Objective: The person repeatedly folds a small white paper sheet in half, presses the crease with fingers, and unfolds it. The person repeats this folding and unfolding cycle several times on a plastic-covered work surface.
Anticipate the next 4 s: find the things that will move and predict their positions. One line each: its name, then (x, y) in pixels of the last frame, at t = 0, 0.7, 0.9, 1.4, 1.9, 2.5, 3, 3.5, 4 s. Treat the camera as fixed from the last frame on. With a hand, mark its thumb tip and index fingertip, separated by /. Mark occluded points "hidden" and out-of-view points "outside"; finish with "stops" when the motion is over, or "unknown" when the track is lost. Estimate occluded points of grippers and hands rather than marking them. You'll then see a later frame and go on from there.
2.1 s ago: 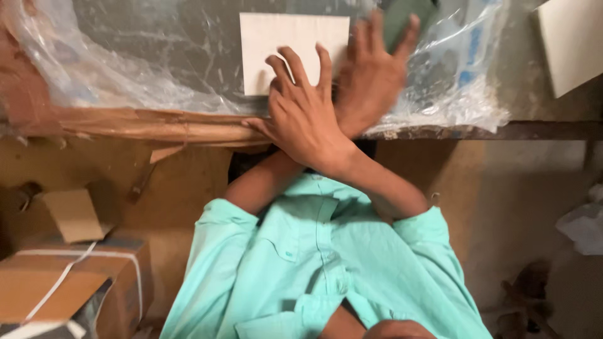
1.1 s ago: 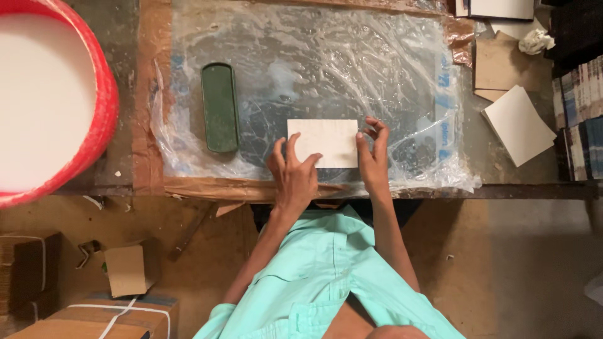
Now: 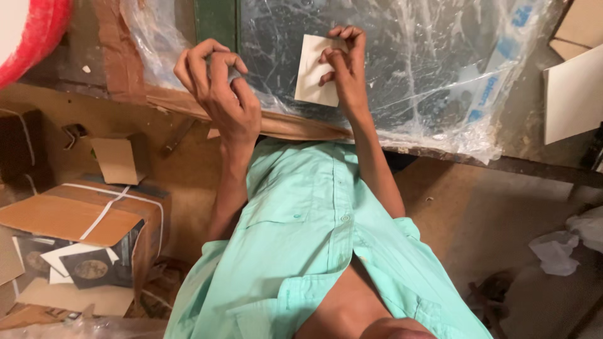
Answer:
small white paper sheet: (318, 71) (329, 92) (334, 88) (336, 97) (347, 87) (360, 90) (362, 97) (387, 93) (408, 94)
left hand: (234, 75)/(240, 71) (282, 99)/(289, 86) (305, 107)/(312, 93) (315, 103)/(323, 90) (320, 91)/(314, 73) (340, 89)/(337, 91) (353, 93)/(351, 91) (357, 84)/(359, 48) (364, 25)/(358, 6)
right hand: (331, 53)/(341, 35) (320, 105)/(330, 84) (320, 104)/(335, 78) (334, 96)/(372, 73) (357, 90)/(358, 75) (375, 88)/(372, 66) (367, 97)/(368, 77) (411, 102)/(404, 90) (438, 108)/(433, 102)

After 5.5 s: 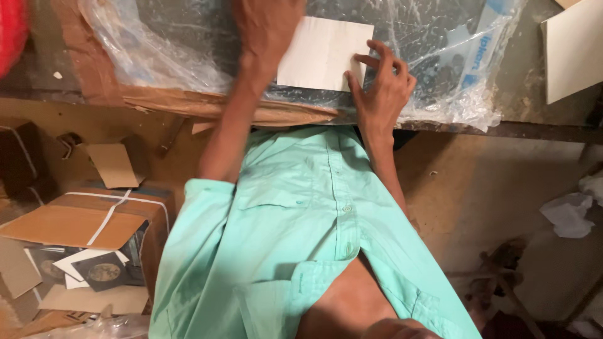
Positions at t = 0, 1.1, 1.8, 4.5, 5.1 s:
dark green oblong block: hidden (344, 9) (196, 10) stops
small white paper sheet: (325, 55) (317, 53) (303, 52) hidden hidden
stack of white paper sheets: (575, 49) (575, 49) (575, 49) (542, 83) (382, 86)
left hand: (351, 26)/outside (342, 38)/(354, 0) (252, 44)/(246, 25) (347, 71)/(337, 54) (359, 98)/(370, 50)
right hand: (350, 76)/(374, 43) (393, 62)/(401, 47) (331, 44)/(343, 28) (561, 103)/(595, 97) (411, 97)/(416, 83)

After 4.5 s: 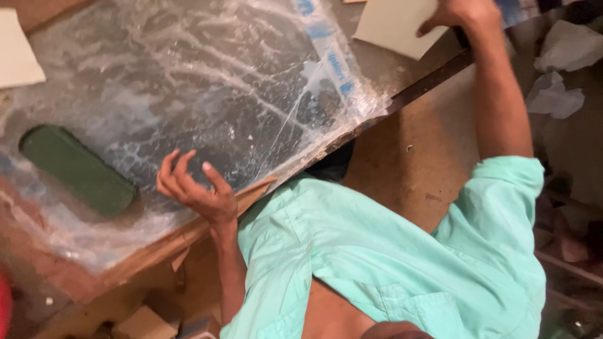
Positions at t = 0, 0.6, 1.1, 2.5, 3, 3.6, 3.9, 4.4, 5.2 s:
stack of white paper sheets: (400, 23) (206, 166) (194, 155) (182, 171) (165, 185) (151, 195) (166, 179) (187, 179) (197, 163)
left hand: (205, 160)/(194, 152) (229, 171)/(200, 142) (203, 159)/(177, 139) (189, 160)/(169, 145) (188, 158)/(185, 151) (187, 162)/(184, 164) (182, 152)/(175, 155) (205, 166)/(198, 153) (203, 158)/(197, 148)
right hand: (419, 32)/(442, 7) (268, 140)/(256, 133) (248, 139)/(250, 105) (242, 142)/(244, 125) (238, 148)/(237, 130) (239, 149)/(242, 116) (249, 136)/(252, 111) (253, 133)/(241, 119) (261, 120)/(256, 114)

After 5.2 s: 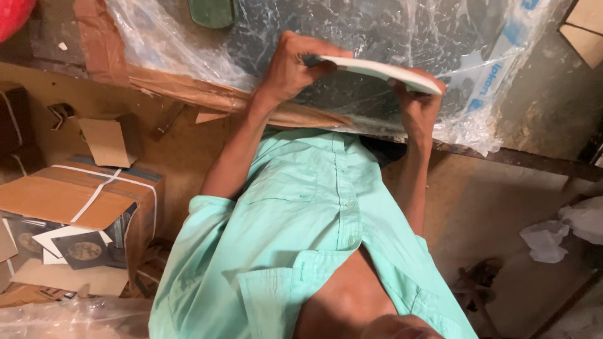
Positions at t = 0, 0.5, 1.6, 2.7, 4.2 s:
stack of white paper sheets: (381, 73) (392, 70) (379, 65) (378, 82) (370, 60)
left hand: (337, 68)/(349, 55) (355, 50)/(349, 41) (341, 69)/(336, 61) (345, 79)/(330, 74) (334, 65)/(291, 8)
right hand: (394, 84)/(397, 75) (394, 91)/(406, 78) (404, 89)/(419, 72) (386, 100)/(394, 93) (385, 70)/(411, 56)

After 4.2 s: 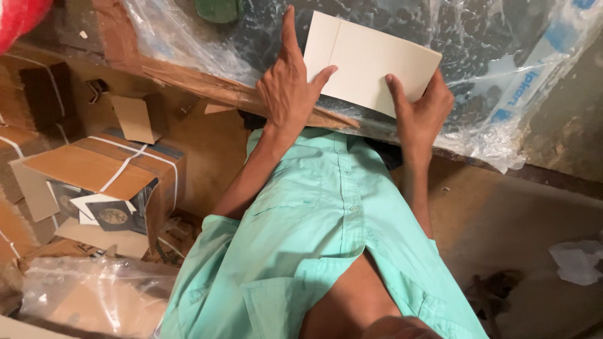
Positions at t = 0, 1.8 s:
stack of white paper sheets: (371, 65) (337, 51)
left hand: (335, 68)/(285, 11) (287, 29)/outside
right hand: (388, 75)/(417, 61) (369, 75)/(397, 46)

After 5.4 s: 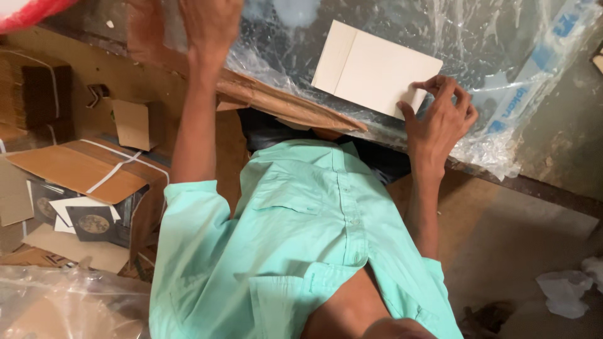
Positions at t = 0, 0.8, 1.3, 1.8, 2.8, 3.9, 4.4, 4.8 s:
dark green oblong block: hidden (385, 59) (425, 74) (373, 55) (255, 11) hidden (364, 55) (444, 97)
stack of white paper sheets: (375, 71) (389, 75) (380, 73) (396, 75) (393, 77) (386, 78) (395, 83) (375, 79)
right hand: (400, 105)/(432, 82) (410, 102)/(456, 77) (347, 91)/(365, 66) (400, 100)/(456, 73) (387, 88)/(384, 68) (412, 106)/(452, 78) (361, 111)/(407, 72) (341, 111)/(353, 100)

